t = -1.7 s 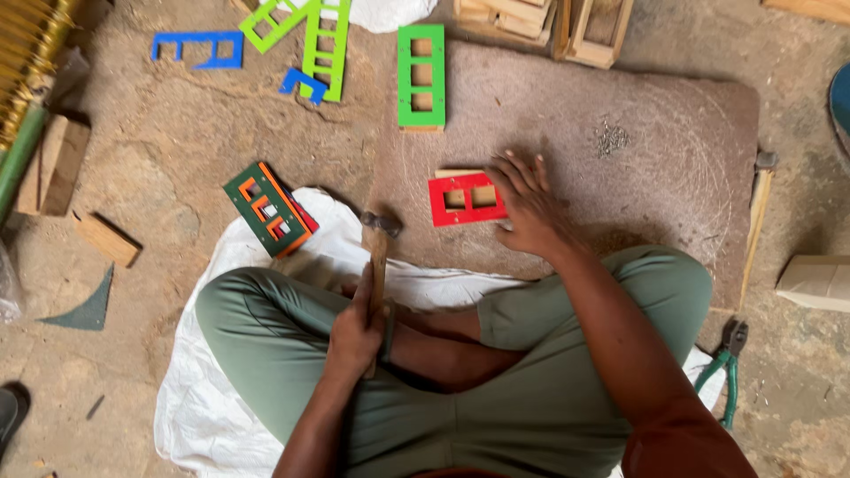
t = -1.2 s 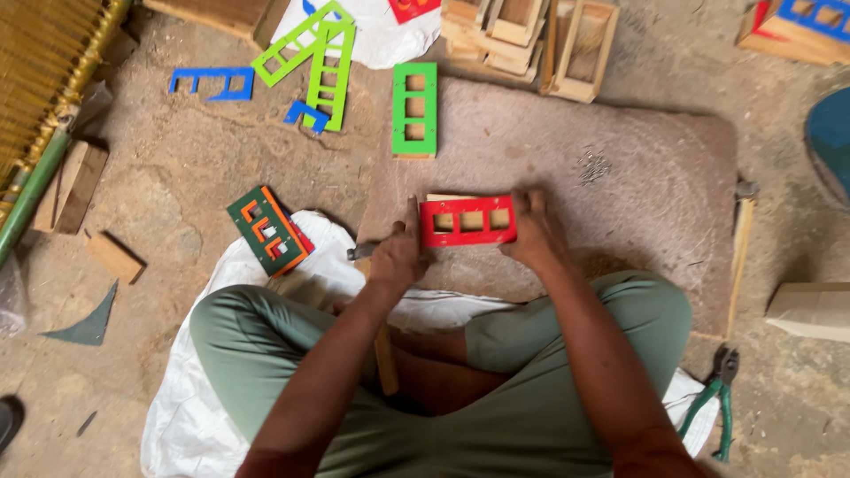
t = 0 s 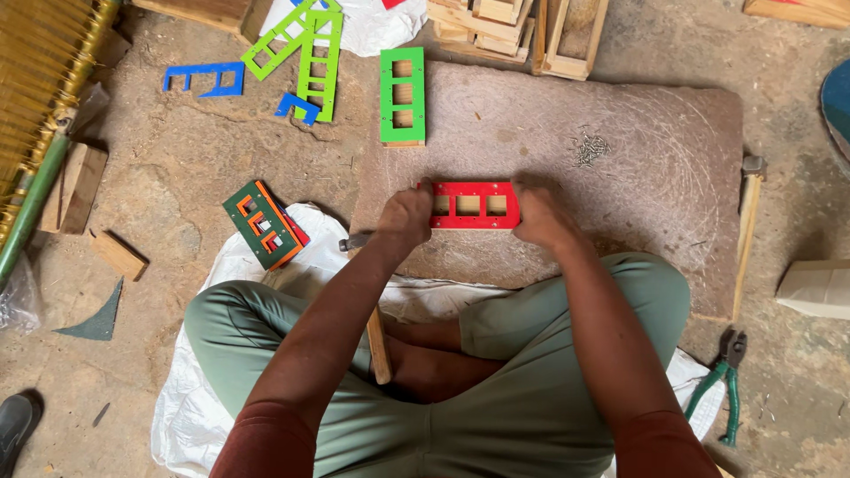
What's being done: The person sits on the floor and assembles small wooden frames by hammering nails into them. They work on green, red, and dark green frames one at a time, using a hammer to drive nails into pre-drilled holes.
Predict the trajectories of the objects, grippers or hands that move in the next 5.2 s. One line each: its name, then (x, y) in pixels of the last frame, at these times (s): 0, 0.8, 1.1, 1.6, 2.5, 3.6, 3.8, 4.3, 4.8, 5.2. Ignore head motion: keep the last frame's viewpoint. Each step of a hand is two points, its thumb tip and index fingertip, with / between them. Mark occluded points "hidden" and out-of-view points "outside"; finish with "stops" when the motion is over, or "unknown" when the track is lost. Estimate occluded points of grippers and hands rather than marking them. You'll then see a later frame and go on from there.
small metal nail: hidden hidden hidden hidden hidden hidden (594, 159) (446, 288) (412, 295) (457, 260)
left hand: (419, 215)/(419, 177) (413, 212)/(417, 167) (415, 220)/(419, 176) (417, 223)/(416, 173) (419, 231)/(413, 174) (351, 345)/(330, 305) (351, 342)/(331, 298) (404, 312)/(399, 286) (413, 298)/(411, 292) (426, 277)/(421, 238)
right hand: (519, 226)/(511, 182) (522, 225)/(517, 168) (525, 222)/(513, 172) (519, 222)/(511, 181) (516, 233)/(515, 171) (596, 167)/(596, 161) (596, 159)/(597, 154) (452, 291)/(448, 286) (418, 301)/(414, 295) (455, 261)/(454, 251)

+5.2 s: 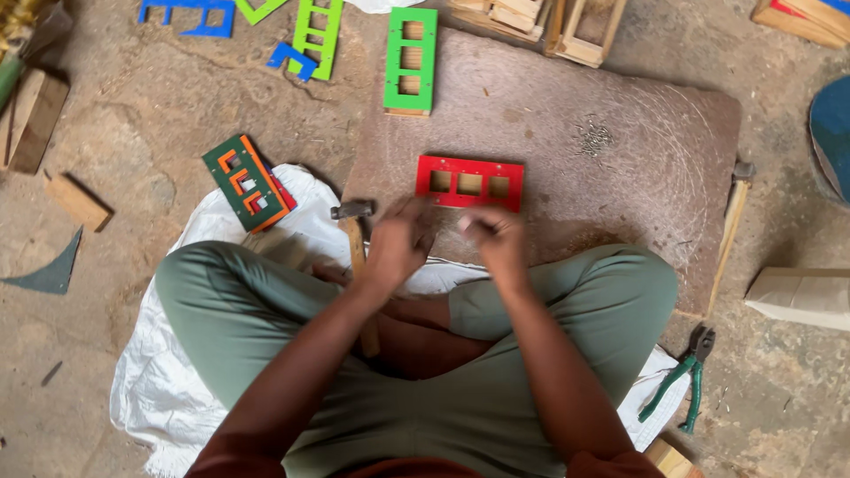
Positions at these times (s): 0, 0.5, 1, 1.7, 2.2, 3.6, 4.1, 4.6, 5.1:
wooden-handled hammer: (359, 264) (359, 264) (359, 264) (359, 264) (359, 264) (359, 264) (368, 262) (387, 215) (418, 189)
red three-window wooden frame: (469, 183) (479, 181) (483, 178) (485, 178) (477, 184) stops
small metal nail: (466, 222) (573, 178) (526, 168) (470, 152) (461, 160) (453, 158) stops
left hand: (433, 237)/(432, 195) (460, 202)/(469, 146) (462, 200)/(473, 145) (463, 205)/(464, 136) (436, 211)/(439, 147) (437, 210)/(440, 150) (399, 262)/(354, 206) (390, 260)/(375, 206) (407, 232)/(415, 186)
right hand: (464, 223)/(463, 212) (580, 177)/(582, 168) (527, 174)/(527, 165) (472, 154)/(473, 146) (465, 162)/(466, 153) (456, 160)/(464, 144) (456, 160)/(466, 153) stops

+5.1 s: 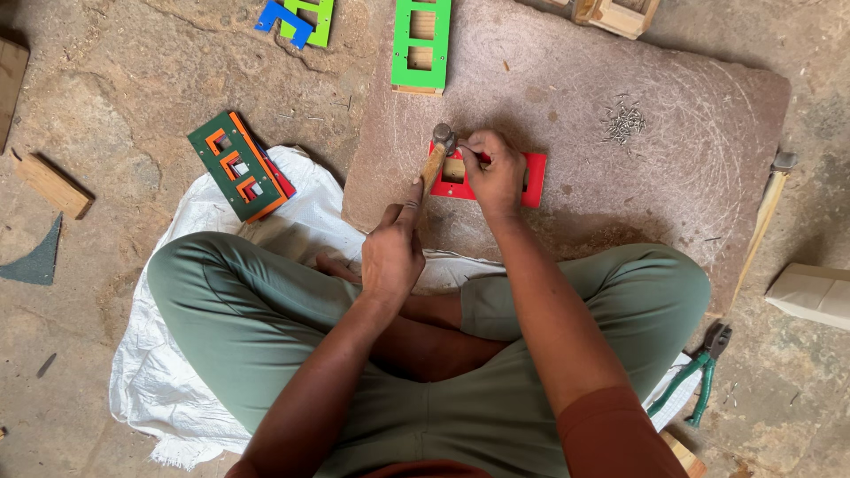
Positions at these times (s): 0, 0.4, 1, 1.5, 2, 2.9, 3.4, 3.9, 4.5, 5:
wooden-handled hammer: (422, 183) (427, 181) (424, 186) (427, 184) (426, 184) (429, 173) (428, 178) (419, 179) (392, 193) (365, 219)
left hand: (409, 229)/(419, 180) (413, 227)/(421, 177) (412, 232)/(418, 181) (410, 230)/(423, 180) (405, 233)/(420, 178) (407, 228)/(422, 175) (408, 232)/(421, 175) (401, 230)/(412, 183) (375, 254)/(381, 200) (352, 279)/(350, 223)
right hand: (465, 149)/(475, 141) (464, 151)/(473, 143) (463, 151)/(474, 144) (462, 152)/(472, 147) (463, 151)/(472, 147) (462, 148)/(472, 144) (463, 147)/(472, 143) (466, 149)/(475, 137) (468, 151)/(479, 110) (459, 196)/(476, 131)

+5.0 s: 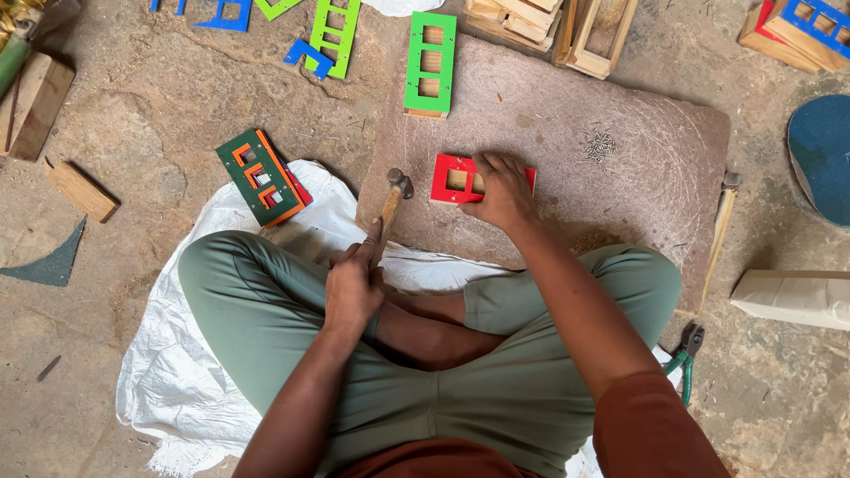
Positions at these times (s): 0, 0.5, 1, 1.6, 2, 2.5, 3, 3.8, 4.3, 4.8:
wooden-handled hammer: (382, 226) (386, 233) (371, 239) stops
small metal nail: hidden hidden hidden hidden (457, 241) hidden hidden hidden hidden (483, 182)
left hand: (373, 274)/(375, 219) (383, 269)/(381, 217) (462, 162)/(470, 150) (454, 206)/(458, 200) (455, 236)/(462, 228) (436, 236)/(427, 167) (444, 202)/(451, 149) (443, 200)/(447, 157) (440, 195)/(447, 158) (438, 193)/(440, 177)
right hand: (465, 209)/(480, 153) (466, 210)/(479, 153) (473, 208)/(487, 152) (467, 200)/(465, 189) (464, 237)/(460, 233) (531, 217)/(528, 204) (538, 209)/(534, 195) (542, 213)/(537, 197) (540, 210)/(538, 196) (490, 186)/(486, 180)

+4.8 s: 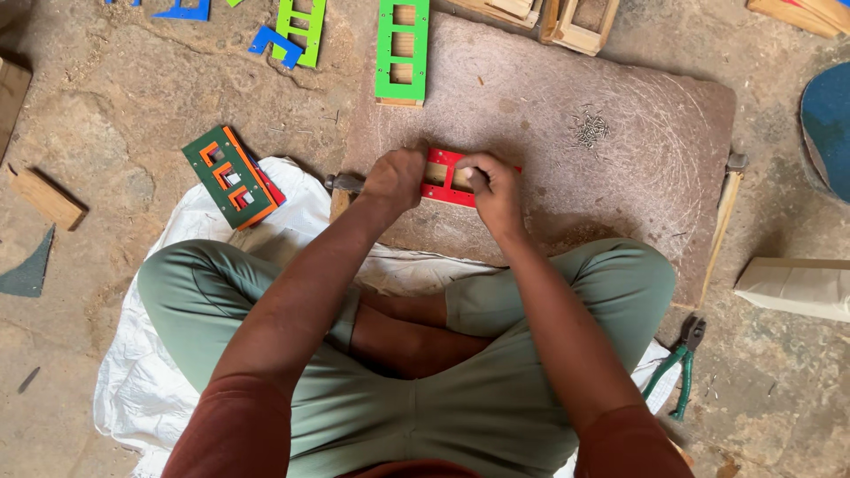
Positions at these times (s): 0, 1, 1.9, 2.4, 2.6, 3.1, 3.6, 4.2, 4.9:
wooden-handled hammer: (337, 232) (337, 232) (345, 234) (353, 234) (374, 216) (403, 223) (404, 220) (399, 213) (378, 218)
small metal nail: (458, 169) (434, 190) (436, 190) (434, 188) (435, 187) (433, 191) (434, 190) (435, 189) hidden
left hand: (415, 180)/(417, 162) (416, 181)/(422, 141) (366, 263)/(331, 217) (371, 250)/(342, 208) (377, 268)/(366, 215) (384, 272)/(402, 221) (384, 269)/(404, 218) (381, 263)/(395, 213) (375, 267)/(377, 216)
right hand: (467, 172)/(462, 167) (440, 192)/(440, 182) (440, 193)/(442, 184) (440, 191)/(442, 183) (439, 193)/(442, 186) (438, 194)/(445, 185) (439, 194)/(446, 184) (438, 193)/(446, 183) (455, 185)/(448, 160)

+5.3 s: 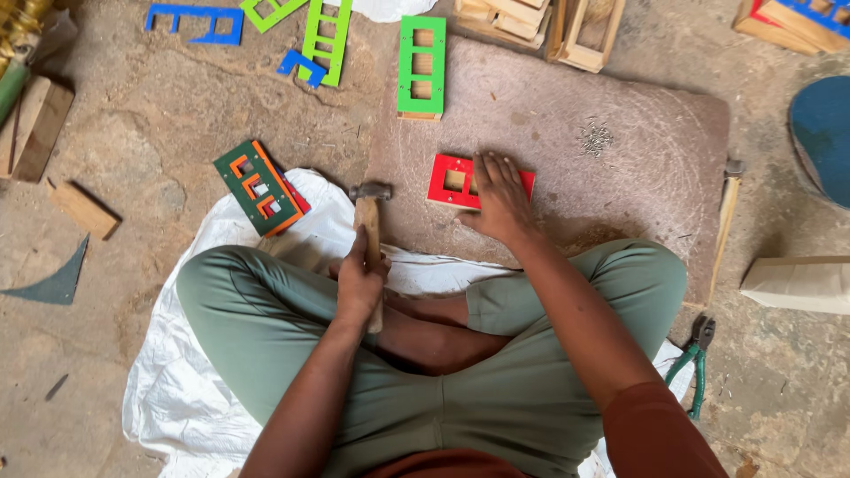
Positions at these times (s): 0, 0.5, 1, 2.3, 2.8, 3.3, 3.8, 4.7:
left hand: (387, 261)/(360, 223) (387, 260)/(363, 223) (430, 197)/(434, 185) (443, 183)/(447, 181) (438, 185)/(442, 182) (437, 186)/(443, 181) (413, 210)/(412, 202) (366, 273)/(357, 260)
right hand: (462, 216)/(481, 152) (465, 209)/(474, 154) (465, 202)/(476, 150) (470, 195)/(479, 145) (470, 195)/(479, 145) (469, 197)/(478, 146) (463, 193)/(478, 138) (596, 150)/(598, 149)

